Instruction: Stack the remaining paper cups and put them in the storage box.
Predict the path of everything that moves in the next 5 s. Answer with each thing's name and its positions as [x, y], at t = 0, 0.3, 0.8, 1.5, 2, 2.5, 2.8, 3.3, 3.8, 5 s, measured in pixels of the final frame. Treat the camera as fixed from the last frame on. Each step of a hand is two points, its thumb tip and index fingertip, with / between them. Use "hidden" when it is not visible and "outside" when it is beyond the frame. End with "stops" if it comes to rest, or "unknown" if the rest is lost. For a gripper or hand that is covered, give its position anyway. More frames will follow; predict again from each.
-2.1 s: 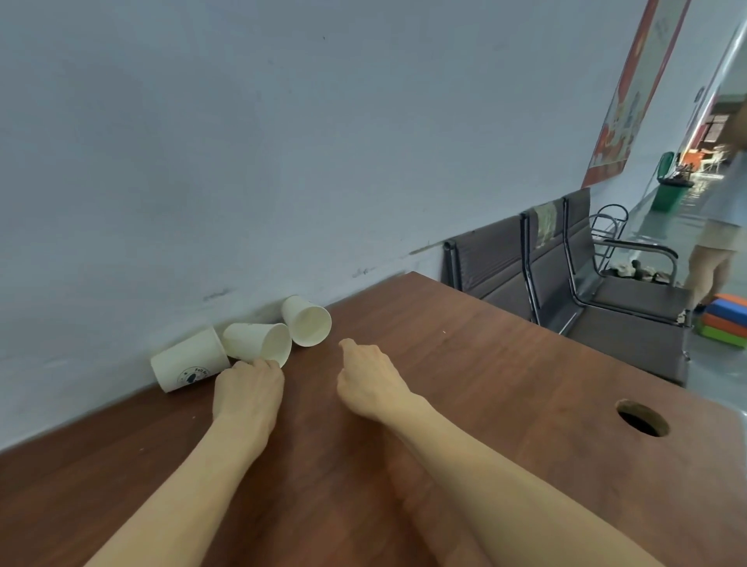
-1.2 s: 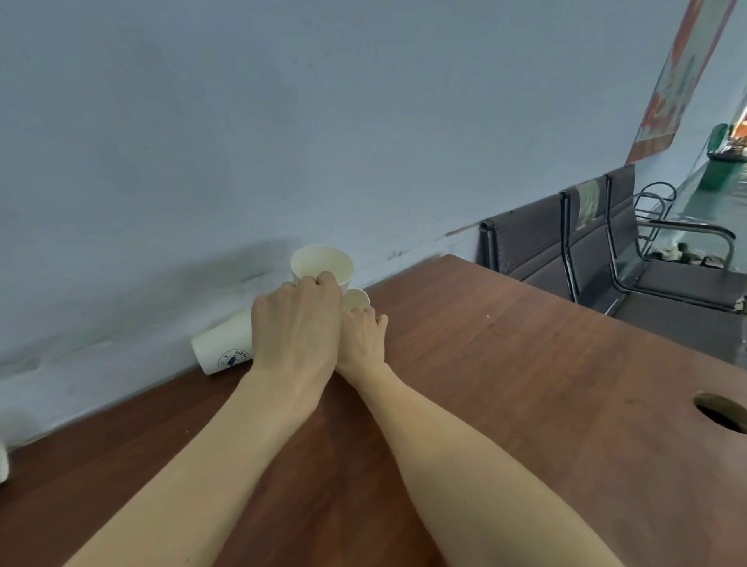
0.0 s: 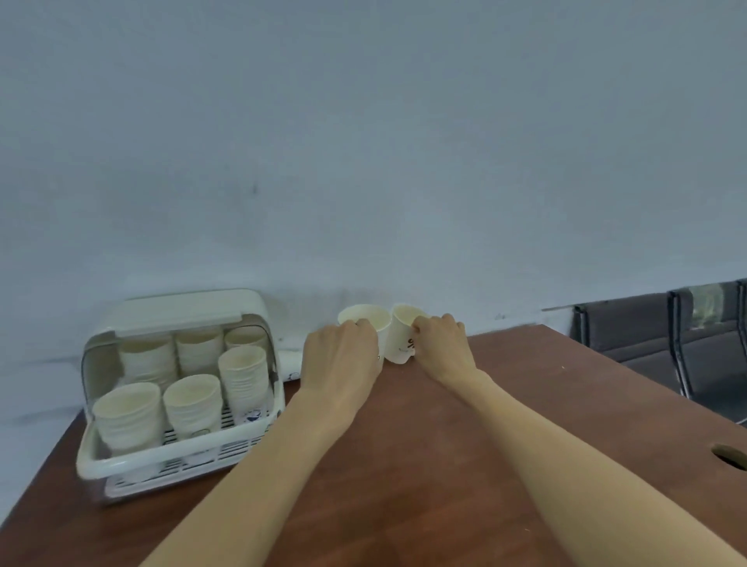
white paper cup: [366, 326] [293, 360] [159, 384] [93, 358] [118, 398] stops
white paper cup: [404, 332] [342, 342] [219, 347] [236, 362] stops
white paper cup with blue logo: [398, 343] [398, 343] [398, 343] [398, 343] [398, 343] [398, 343] [398, 343] [398, 343] [394, 343] [358, 355]
white paper cup with black print: [291, 365] [291, 365] [291, 365] [291, 365] [291, 365] [291, 365] [291, 365] [291, 365] [291, 365] [325, 360]
left hand: [363, 333]/[361, 336] [285, 366]/[282, 372] [146, 398]/[153, 407] [66, 391]/[75, 394] [98, 427]/[113, 412] [174, 407]/[163, 384] [295, 395]/[289, 385] [357, 388]/[351, 381] [339, 378]/[323, 362] [313, 368]/[314, 364]
right hand: [423, 332]/[420, 336] [366, 336]/[366, 346] [234, 342]/[242, 353] [214, 401]/[208, 398] [212, 409]/[206, 388] [273, 402]/[263, 380] [346, 396]/[340, 380] [405, 367]/[406, 369] [396, 343]/[416, 343] [369, 353]/[369, 356]

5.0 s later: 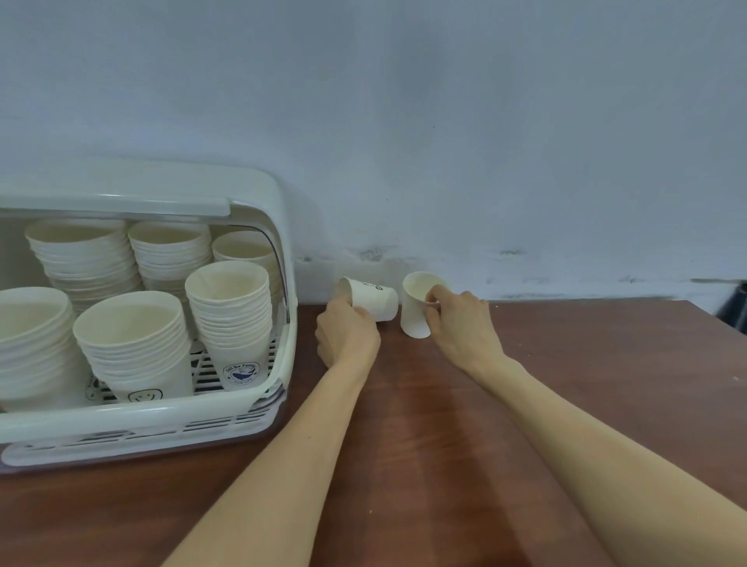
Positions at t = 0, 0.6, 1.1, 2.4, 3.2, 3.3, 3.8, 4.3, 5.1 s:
white paper cup with blue logo: [420, 304] [411, 308] [276, 356] [150, 302] [153, 300] [141, 297] stops
white paper cup with black print: [369, 300] [328, 302] outside hidden outside outside outside stops
clear storage box lid with white handle: [117, 195] [117, 195] [117, 195] [117, 195] [117, 195] [117, 195] [108, 197] [135, 200] [102, 291]
left hand: [349, 311]/[353, 304] [310, 292]/[317, 294] [12, 388]/[61, 381] outside outside/[2, 328] outside/[1, 325] outside outside outside
right hand: [437, 304]/[435, 308] [436, 302]/[435, 314] [324, 328]/[329, 341] [146, 342]/[153, 355] [126, 342]/[152, 345] [136, 355]/[145, 331] [191, 245]/[202, 227] [233, 232]/[218, 197] [217, 352]/[191, 341]

